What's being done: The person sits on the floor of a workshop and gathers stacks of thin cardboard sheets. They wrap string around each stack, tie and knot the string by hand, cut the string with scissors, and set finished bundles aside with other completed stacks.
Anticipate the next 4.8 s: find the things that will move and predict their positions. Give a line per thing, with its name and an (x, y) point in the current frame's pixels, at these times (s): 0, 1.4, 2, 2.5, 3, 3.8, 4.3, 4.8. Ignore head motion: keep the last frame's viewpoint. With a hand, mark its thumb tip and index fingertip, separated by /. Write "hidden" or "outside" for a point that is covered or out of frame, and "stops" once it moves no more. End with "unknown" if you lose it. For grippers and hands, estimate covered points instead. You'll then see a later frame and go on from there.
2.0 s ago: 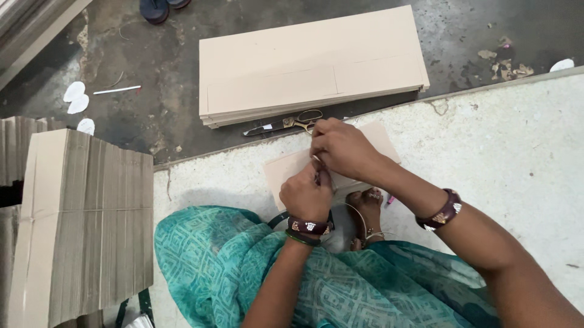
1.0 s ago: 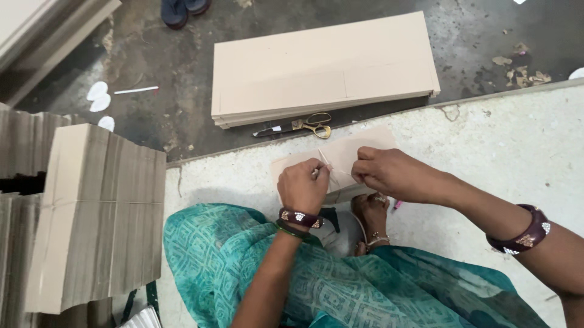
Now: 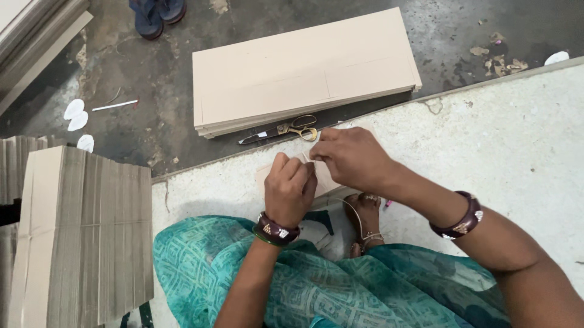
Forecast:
small stack of narrow cardboard sheets: (318, 171) (318, 171) (318, 171) (318, 171) (318, 171) (331, 175) (340, 169) (345, 183)
thin beige string: (308, 159) (317, 173) (323, 177) (302, 197) (322, 150) (322, 173) (308, 140) (332, 191)
left hand: (312, 171)/(314, 166) (301, 182)/(295, 190) (309, 187)/(308, 204) (270, 173)/(279, 164) (258, 177)/(237, 157) (289, 218)/(266, 162) (247, 179)/(239, 168) (272, 182)/(290, 182)
right hand: (323, 155)/(316, 157) (345, 158)/(354, 158) (314, 156)/(333, 155) (338, 231)/(331, 226) (397, 83)/(398, 84) (387, 186)/(366, 131) (364, 102)/(361, 103) (349, 149)/(348, 146)

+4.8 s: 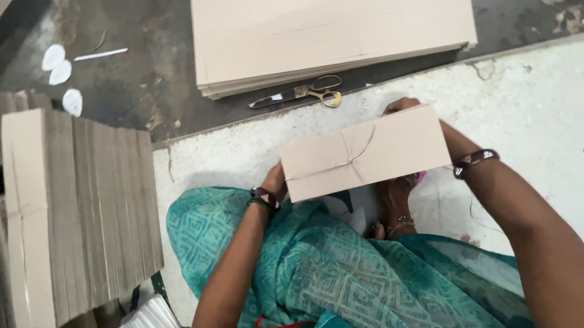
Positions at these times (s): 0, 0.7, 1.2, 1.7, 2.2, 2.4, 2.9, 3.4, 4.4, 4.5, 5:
small stack of narrow cardboard sheets: (365, 153) (371, 196) (376, 204) (378, 219) (374, 219) (372, 217) (364, 218) (353, 200) (375, 161) (370, 164) (356, 165)
thin beige string: (350, 161) (361, 218) (363, 226) (370, 262) (365, 256) (365, 251) (357, 254) (342, 222) (387, 154) (386, 153) (376, 132)
left hand: (284, 149)/(303, 149) (295, 164)/(303, 168) (291, 169)/(294, 165) (290, 166)/(290, 176) (289, 165)/(286, 177) (288, 163)/(284, 181) (283, 160)/(283, 182) (280, 156)/(286, 171) (389, 169)/(388, 111) (407, 184)/(411, 114) (402, 192)/(407, 128)
right hand: (374, 115)/(372, 112) (391, 136)/(391, 140) (388, 135)/(386, 139) (390, 146)/(391, 146) (405, 154)/(403, 154) (413, 156)/(411, 159) (428, 149)/(424, 151) (426, 158)/(420, 158) (406, 124)/(404, 140) (403, 122)/(403, 139) (390, 134)/(384, 154)

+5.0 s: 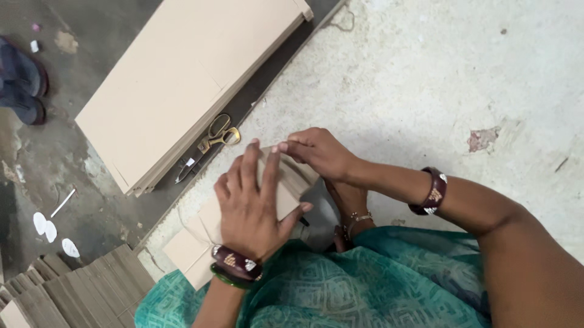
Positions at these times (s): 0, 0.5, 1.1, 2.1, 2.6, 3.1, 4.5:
thin beige string: (272, 149) (269, 152) (233, 182) (235, 206) (240, 220) (245, 222) (223, 202)
large brass-handled scissors: (204, 146) (204, 146) (204, 146) (204, 146) (204, 146) (231, 128) (231, 268)
left hand: (310, 204)/(271, 148) (305, 176)/(239, 127) (221, 184)/(208, 184) (212, 194)/(226, 193) (238, 218)/(242, 213) (252, 235)/(252, 233) (219, 183)/(224, 180)
right hand: (283, 144)/(296, 160) (269, 150)/(287, 145) (253, 147)/(274, 138) (273, 46)/(286, 56) (228, 106)/(228, 102) (258, 117)/(256, 109) (282, 233)/(298, 255)

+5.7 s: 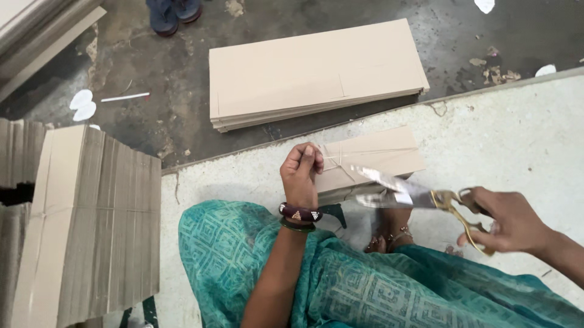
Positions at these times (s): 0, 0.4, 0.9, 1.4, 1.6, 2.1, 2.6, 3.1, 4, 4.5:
thin beige string: (333, 159) (318, 164) (321, 170) (337, 161) (327, 163) (310, 177) (325, 162) (338, 161) (323, 166) (327, 161)
large brass-handled scissors: (441, 199) (429, 171) (366, 163) (394, 149) (410, 161) (361, 163) (379, 164) (502, 169) (489, 189) (489, 189)
left hand: (310, 148)/(317, 148) (317, 150)/(324, 153) (327, 160)/(329, 153) (325, 154)/(331, 155) (323, 156)/(327, 152) (322, 163)/(323, 158) (317, 155)/(323, 153) (306, 156)/(312, 158) (313, 174)/(312, 171) (306, 178)/(307, 176)
right hand: (455, 237)/(467, 206) (434, 210)/(459, 181) (390, 189)/(402, 159) (415, 183)/(428, 162) (423, 193)/(447, 167) (383, 194)/(399, 163) (397, 189)/(421, 163) (483, 181)/(510, 190) (334, 159)/(331, 156) (339, 148)/(341, 146)

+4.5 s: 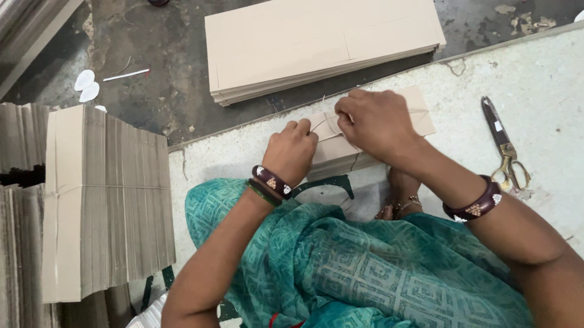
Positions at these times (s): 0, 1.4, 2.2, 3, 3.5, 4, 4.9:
thin beige string: (328, 130) (336, 133) (323, 134) (326, 126) (335, 120) (338, 117) (360, 133)
left hand: (308, 149)/(309, 147) (320, 142)/(317, 137) (315, 141)/(312, 133) (311, 137)/(310, 128) (292, 141)/(287, 119) (303, 132)/(300, 100) (350, 173)/(341, 105)
right hand: (340, 115)/(342, 113) (347, 99)/(344, 100) (333, 142)/(326, 139) (322, 160)/(310, 152) (321, 145)/(317, 139) (346, 89)/(346, 92) (379, 129)/(378, 125)

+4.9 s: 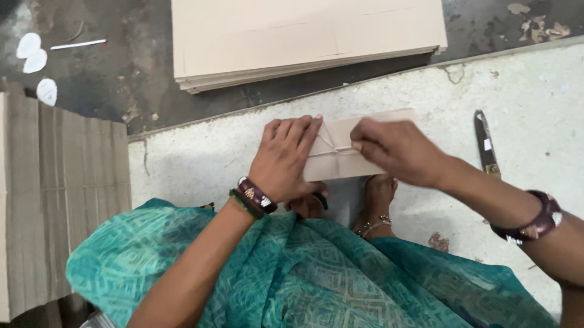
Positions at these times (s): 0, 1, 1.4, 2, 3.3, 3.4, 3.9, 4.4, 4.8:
thin beige string: (336, 150) (325, 152) (343, 160) (354, 139) (333, 127) (329, 125) (323, 135) stops
left hand: (322, 191)/(317, 116) (327, 189)/(314, 119) (321, 189)/(315, 127) (343, 146)/(344, 142) (323, 133)/(321, 136) (321, 133)/(319, 137) (317, 140)/(317, 142) (315, 145)/(319, 145) (315, 147)/(318, 146)
right hand: (356, 148)/(357, 143) (333, 149)/(345, 168) (365, 170)/(382, 180) (391, 130)/(389, 155) (382, 95)/(380, 94) (365, 101)/(363, 99) (340, 115)/(337, 114) (340, 130)/(342, 126) (337, 133)/(339, 127)

